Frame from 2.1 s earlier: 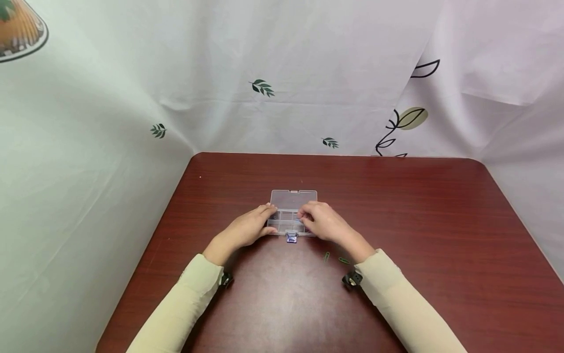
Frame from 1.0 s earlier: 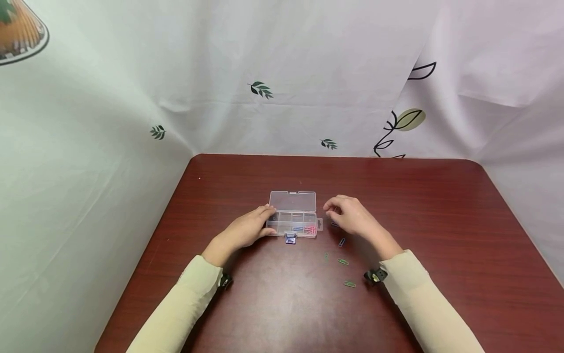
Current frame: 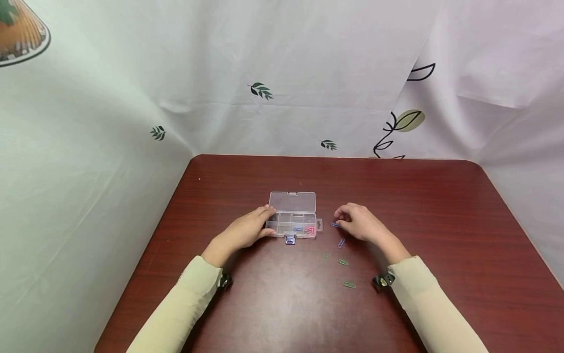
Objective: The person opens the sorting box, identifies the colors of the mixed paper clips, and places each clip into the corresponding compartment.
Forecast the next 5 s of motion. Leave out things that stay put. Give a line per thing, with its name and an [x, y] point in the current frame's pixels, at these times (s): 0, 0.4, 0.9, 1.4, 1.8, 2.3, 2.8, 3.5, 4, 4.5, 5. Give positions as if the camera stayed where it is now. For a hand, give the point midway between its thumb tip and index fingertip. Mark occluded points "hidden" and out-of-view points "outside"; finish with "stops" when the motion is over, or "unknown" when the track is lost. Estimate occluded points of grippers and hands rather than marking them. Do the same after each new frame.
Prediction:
blue paper clip: [334, 226] [334, 226] [334, 226] [334, 221] [326, 217] [316, 216] [307, 219] [297, 223] hidden hidden hidden
right hand: [335, 222] [336, 225] [337, 226] [334, 221] [326, 217] [314, 216] [304, 218] [292, 221] [295, 219] [313, 218] [327, 222]

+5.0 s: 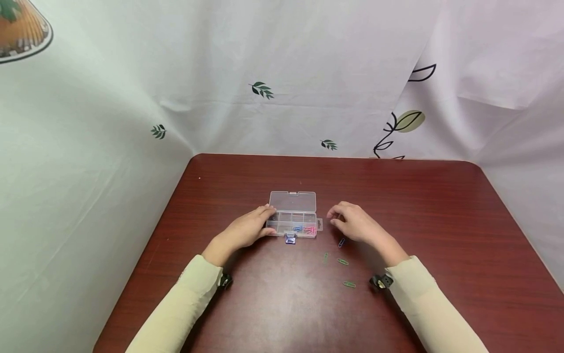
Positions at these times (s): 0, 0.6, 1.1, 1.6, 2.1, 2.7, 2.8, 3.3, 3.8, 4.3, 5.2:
blue paper clip: [341, 243] [341, 243] [341, 243] [341, 243] [340, 244] [340, 240] [338, 239] [332, 233] [323, 226] [312, 223] [299, 224]
right hand: [328, 222] [336, 229] [340, 236] [340, 243] [342, 244] [340, 241] [338, 240] [332, 233] [322, 227] [311, 223] [296, 223]

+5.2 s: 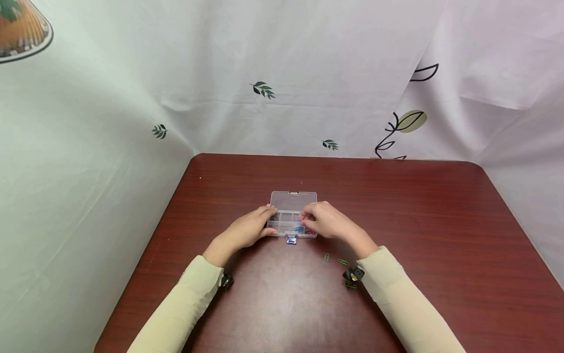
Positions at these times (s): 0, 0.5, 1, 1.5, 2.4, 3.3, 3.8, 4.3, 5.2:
green paper clip: [344, 262] [344, 262] [344, 262] [344, 262] [344, 262] [344, 262] [344, 262] [343, 264] [326, 243]
right hand: [297, 223] [295, 221] [309, 222] [331, 232] [345, 251] [346, 263] [346, 266] [347, 265] [324, 244]

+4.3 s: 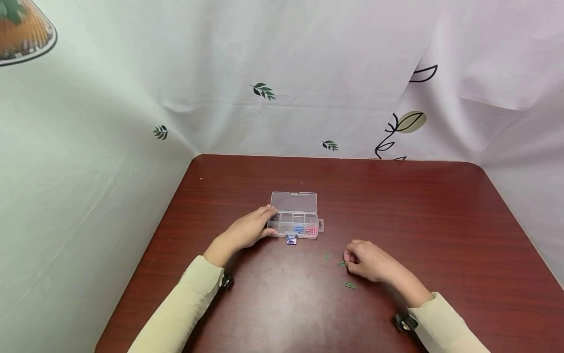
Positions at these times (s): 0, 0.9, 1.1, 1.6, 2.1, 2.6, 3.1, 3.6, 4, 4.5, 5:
green paper clip: [343, 264] [326, 243] [320, 238] [303, 230] [291, 227] [286, 224] stops
right hand: [347, 265] [324, 244] [319, 239] [302, 229] [289, 226] [283, 223] [285, 222] [299, 227] [307, 234] [318, 248] [324, 257]

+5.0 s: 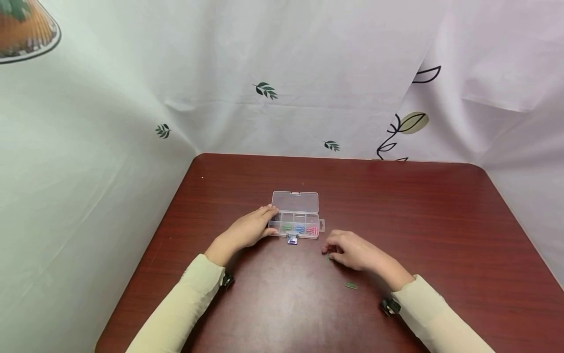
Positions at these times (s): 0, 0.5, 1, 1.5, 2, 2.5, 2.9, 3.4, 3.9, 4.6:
green paper clip: [327, 258] [328, 258] [326, 257] [321, 249] [307, 237] [293, 227] [288, 225] hidden hidden hidden
right hand: [325, 258] [326, 261] [327, 258] [319, 249] [305, 237] [291, 226] [286, 223] [285, 222] [308, 234] [333, 261]

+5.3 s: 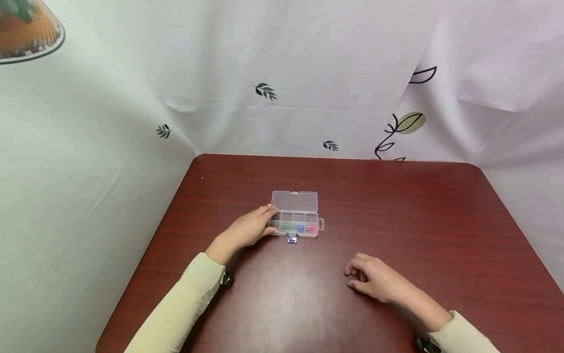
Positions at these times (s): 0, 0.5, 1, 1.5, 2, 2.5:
green paper clip: [350, 285] [350, 285] [349, 284] [343, 271] [330, 254] [314, 242]
right hand: [347, 284] [349, 287] [349, 285] [342, 273] [328, 257] [315, 245]

